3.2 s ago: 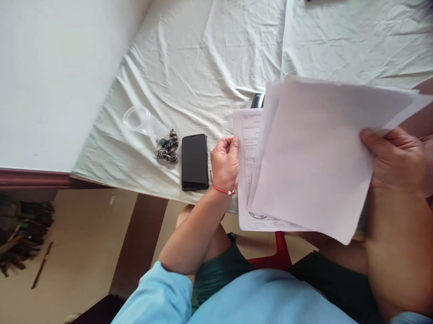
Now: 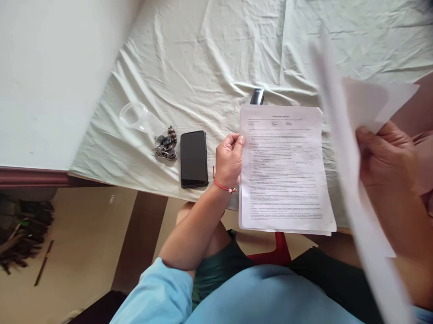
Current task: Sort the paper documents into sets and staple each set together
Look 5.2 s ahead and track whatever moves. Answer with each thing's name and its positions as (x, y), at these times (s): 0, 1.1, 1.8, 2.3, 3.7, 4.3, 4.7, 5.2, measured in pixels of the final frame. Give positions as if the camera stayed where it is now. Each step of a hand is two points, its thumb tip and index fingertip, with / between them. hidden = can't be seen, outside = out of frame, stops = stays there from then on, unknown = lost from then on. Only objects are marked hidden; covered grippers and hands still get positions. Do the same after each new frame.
stack of white paper documents: (288, 169) (303, 167) (291, 163) (288, 161) (300, 152) (291, 164) (289, 180) (286, 203)
left hand: (246, 133)/(245, 141) (256, 134)/(251, 142) (245, 136)/(248, 141) (247, 135)/(249, 142) (251, 128)/(252, 133) (255, 129)/(261, 132) (267, 136)/(274, 141) (266, 139)/(271, 149)

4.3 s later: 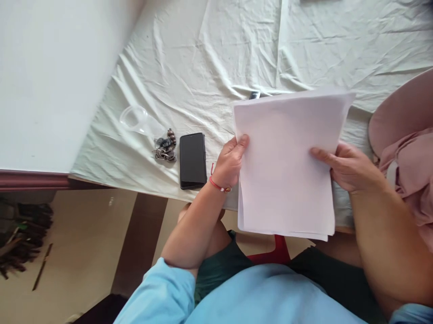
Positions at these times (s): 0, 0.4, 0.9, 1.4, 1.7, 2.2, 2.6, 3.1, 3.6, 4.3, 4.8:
stack of white paper documents: (288, 165) (285, 180) (282, 202) (280, 196) (282, 194) (284, 196) stops
left hand: (252, 132)/(259, 134) (263, 138)/(271, 142) (263, 141)/(268, 151) (267, 144)/(266, 156) (252, 130)/(250, 146) (254, 132)/(251, 146) (251, 133)/(250, 145) (252, 135)/(254, 148) (256, 137)/(258, 145) stops
right hand: (316, 147)/(312, 141) (307, 115)/(305, 89) (272, 138)/(272, 145) (271, 131)/(272, 137) (273, 130)/(272, 135) (272, 131)/(268, 131) (270, 132)/(270, 136) (266, 129)/(266, 133) (266, 128)/(267, 133) (269, 131)/(267, 132) (270, 136)/(267, 132)

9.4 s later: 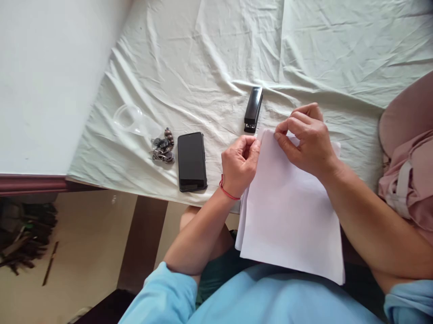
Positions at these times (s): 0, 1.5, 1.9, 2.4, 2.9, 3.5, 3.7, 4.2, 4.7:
stack of white paper documents: (292, 205) (291, 204) (290, 204) (289, 203) (290, 202) (286, 204) (286, 202) (286, 202) (282, 195)
left hand: (262, 140)/(261, 147) (259, 135)/(257, 147) (261, 133)/(255, 148) (258, 137)/(260, 147) (252, 136)/(258, 146) (255, 138)/(260, 145) (256, 138)/(260, 144) (249, 143)/(250, 156) (249, 142)/(251, 153)
right hand: (277, 133)/(276, 137) (275, 129)/(273, 133) (275, 128)/(273, 133) (273, 127)/(272, 134) (269, 125)/(272, 133) (268, 127)/(268, 134) (269, 127)/(264, 131) (265, 129)/(263, 136) (260, 124)/(260, 133)

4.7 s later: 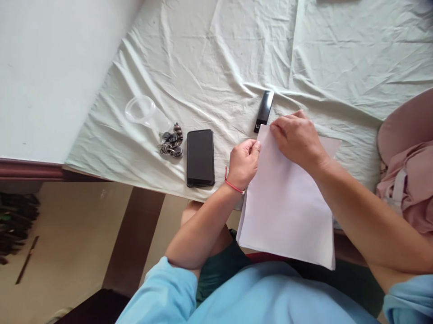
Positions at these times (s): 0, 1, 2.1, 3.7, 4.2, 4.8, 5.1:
stack of white paper documents: (289, 194) (281, 199) (283, 201) (287, 189) stops
black stapler: (265, 110) (261, 120) hidden (275, 115) stops
black smartphone: (200, 158) (200, 158) (200, 158) (201, 155) (207, 154) (217, 151) (217, 151)
left hand: (260, 142)/(261, 153) (257, 146)/(257, 154) (258, 147)/(255, 158) (214, 156)/(199, 133) (218, 155)/(213, 130) (227, 148)/(219, 130) (238, 154)/(234, 146)
right hand: (272, 126)/(270, 135) (249, 114)/(245, 110) (253, 123)/(249, 120) (320, 164)/(316, 159) (319, 164)/(316, 164) stops

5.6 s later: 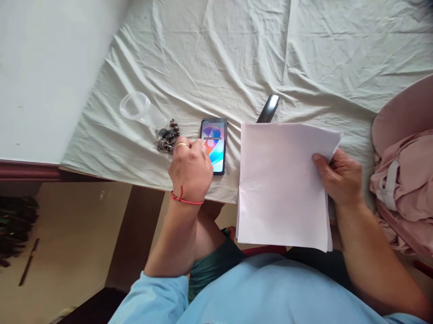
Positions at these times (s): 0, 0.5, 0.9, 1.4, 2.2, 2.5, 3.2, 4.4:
stack of white paper documents: (285, 184) (285, 185) (284, 185) (285, 185) (285, 185) (290, 180) (303, 159) (312, 172)
left hand: (201, 147)/(205, 142) (203, 162)/(202, 153) (205, 161)/(205, 157) (205, 162)/(207, 159) (210, 156)/(213, 148) (241, 150)/(248, 148) (273, 145)/(271, 148) (260, 150)/(254, 143)
right hand: (314, 156)/(311, 154) (316, 156)/(312, 151) (315, 157)/(311, 153) (315, 156)/(312, 152) (315, 156)/(312, 151) (320, 155)/(320, 148) (339, 132)/(342, 120) (347, 136)/(348, 131)

